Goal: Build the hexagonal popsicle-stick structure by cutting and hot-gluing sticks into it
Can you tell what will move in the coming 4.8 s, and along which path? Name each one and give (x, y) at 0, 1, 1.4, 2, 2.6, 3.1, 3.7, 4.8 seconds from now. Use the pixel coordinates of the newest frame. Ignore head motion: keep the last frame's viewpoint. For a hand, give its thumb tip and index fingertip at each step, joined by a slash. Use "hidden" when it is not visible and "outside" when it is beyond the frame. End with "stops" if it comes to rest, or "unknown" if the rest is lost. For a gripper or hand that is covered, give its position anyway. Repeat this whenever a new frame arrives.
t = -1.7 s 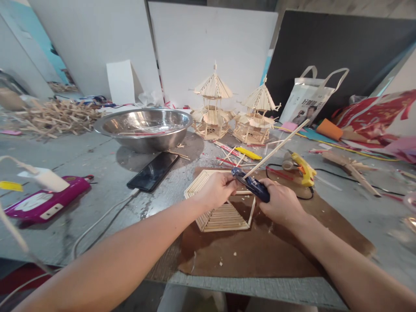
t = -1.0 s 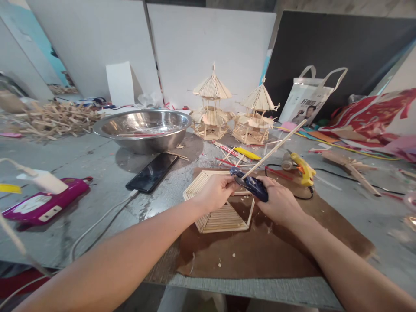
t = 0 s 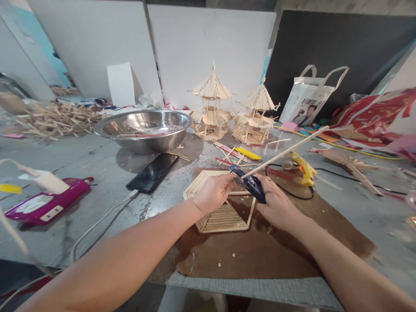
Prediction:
left hand: (236, 183)/(241, 185) (244, 185)/(239, 198) (245, 187)/(244, 197) (244, 184)/(237, 196) (243, 184)/(242, 193) (236, 180)/(234, 192) (240, 186)/(233, 198) (240, 186)/(234, 199)
right hand: (261, 202)/(251, 177) (265, 204)/(252, 180) (265, 203)/(251, 181) (265, 204)/(253, 185) (261, 200)/(257, 191) (261, 203)/(250, 179) stops

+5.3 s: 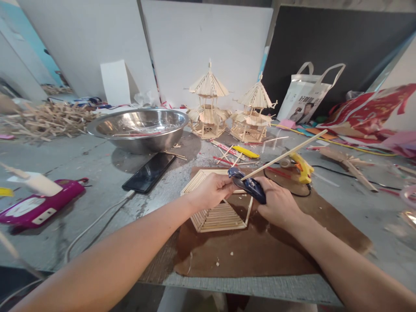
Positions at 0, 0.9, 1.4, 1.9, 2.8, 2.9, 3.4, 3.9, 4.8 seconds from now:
dark blue cutting pliers: (249, 185) (248, 183) (249, 182) (258, 178) stops
long thin wooden stick: (282, 156) (276, 156) (278, 152) (252, 148) (275, 175) (282, 179) (294, 192) (296, 196) (297, 191)
left hand: (239, 186)/(230, 199) (236, 184)/(240, 190) (240, 183)/(238, 194) (232, 173)/(234, 182) (235, 188)/(233, 194) (237, 190)/(234, 195) (239, 194)/(233, 198) (238, 195)/(233, 197) (240, 189)/(244, 195)
right hand: (261, 201)/(252, 183) (257, 197)/(250, 179) (261, 200)/(246, 177) (255, 188)/(264, 170) (253, 187)/(247, 177) (250, 189)/(245, 182) (249, 193)/(249, 194) (250, 192)/(251, 194) (257, 184)/(254, 188)

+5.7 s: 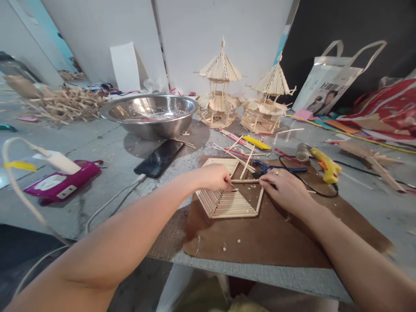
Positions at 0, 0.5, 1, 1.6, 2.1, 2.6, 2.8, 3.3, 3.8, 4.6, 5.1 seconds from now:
dark blue cutting pliers: (266, 167) (266, 167) (266, 167) (273, 175) (265, 172) (276, 170) (278, 156) (285, 144) (299, 147) (266, 169) (261, 172)
long thin wooden stick: (310, 192) (310, 192) (309, 190) (289, 166) (265, 166) (264, 162) hidden hidden hidden hidden hidden
short wooden stick piece: (232, 186) (232, 187) (232, 187) (232, 187) (232, 186) (237, 185) (239, 170) (245, 164) (257, 173) (248, 160) (245, 164)
left hand: (232, 191)/(229, 193) (231, 191)/(229, 193) (230, 191)/(229, 193) (232, 190)/(227, 193) (232, 191)/(227, 193) (235, 186)/(231, 189) (241, 172)/(235, 176) (245, 166)/(242, 173) (254, 175)/(248, 182) (245, 165)/(243, 171) (246, 169)/(250, 173)
right hand: (262, 182)/(260, 184) (262, 183)/(259, 185) (262, 181)/(258, 183) (293, 165)/(290, 164) (272, 173)/(268, 170) (279, 180)/(285, 182) (281, 168)/(287, 169) (282, 167)/(285, 170) (291, 171)/(279, 156) (270, 184)/(267, 162) (268, 188)/(264, 166)

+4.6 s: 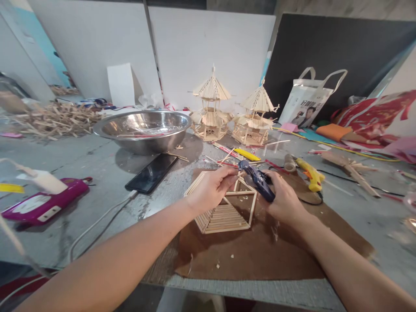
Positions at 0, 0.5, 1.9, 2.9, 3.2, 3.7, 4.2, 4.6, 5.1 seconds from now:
short wooden stick piece: (239, 174) (236, 178) (237, 177) (235, 177) (237, 177) (227, 198) (226, 199) (225, 199) (233, 192)
left hand: (236, 178)/(235, 185) (237, 183)/(241, 186) (239, 182)/(240, 189) (236, 180)/(233, 189) (236, 180)/(234, 186) (227, 202)/(226, 202) (226, 205)/(224, 206) (226, 207)/(224, 208) (235, 195)/(230, 196)
right hand: (262, 196)/(258, 174) (260, 199)/(255, 178) (261, 198)/(257, 181) (261, 198)/(257, 189) (260, 188)/(263, 180) (258, 193)/(260, 180) (259, 194)/(260, 182) (259, 194)/(259, 181) (260, 191)/(261, 177)

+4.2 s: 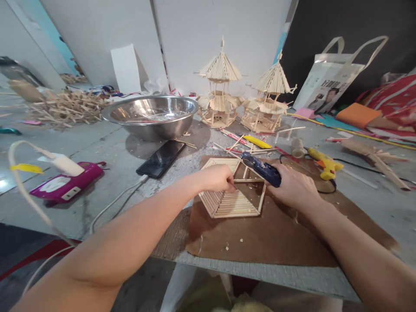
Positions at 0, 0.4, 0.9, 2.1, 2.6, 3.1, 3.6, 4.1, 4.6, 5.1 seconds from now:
short wooden stick piece: (233, 185) (233, 185) (242, 178) (250, 170) (243, 164) (243, 164) (243, 165) (243, 165) (242, 166) (236, 182)
left hand: (234, 191)/(232, 192) (234, 192)/(232, 194) (243, 181)/(238, 182) (251, 175)/(249, 182) (245, 170)/(245, 176) (247, 169)/(247, 175) (246, 168)/(241, 178) (245, 168)/(242, 178) (244, 169)/(236, 179) (236, 185)/(232, 188)

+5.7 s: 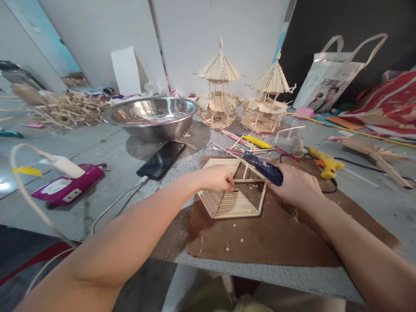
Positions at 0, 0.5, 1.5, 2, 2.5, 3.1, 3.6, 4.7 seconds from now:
dark blue cutting pliers: (265, 168) (264, 169) (263, 170) (263, 170) (265, 168) (266, 167) (277, 162) (267, 176)
left hand: (233, 191)/(234, 194) (233, 191)/(234, 193) (232, 191)/(231, 192) (233, 192)/(230, 194) (233, 192)/(231, 194) (235, 191)/(228, 196) (239, 185)/(226, 193) (236, 192)/(234, 192)
right hand: (267, 180)/(273, 171) (268, 181)/(272, 170) (268, 182)/(271, 172) (268, 182)/(270, 172) (269, 181)/(272, 171) (268, 178)/(273, 168) (275, 173)/(286, 162) (272, 191)/(277, 177)

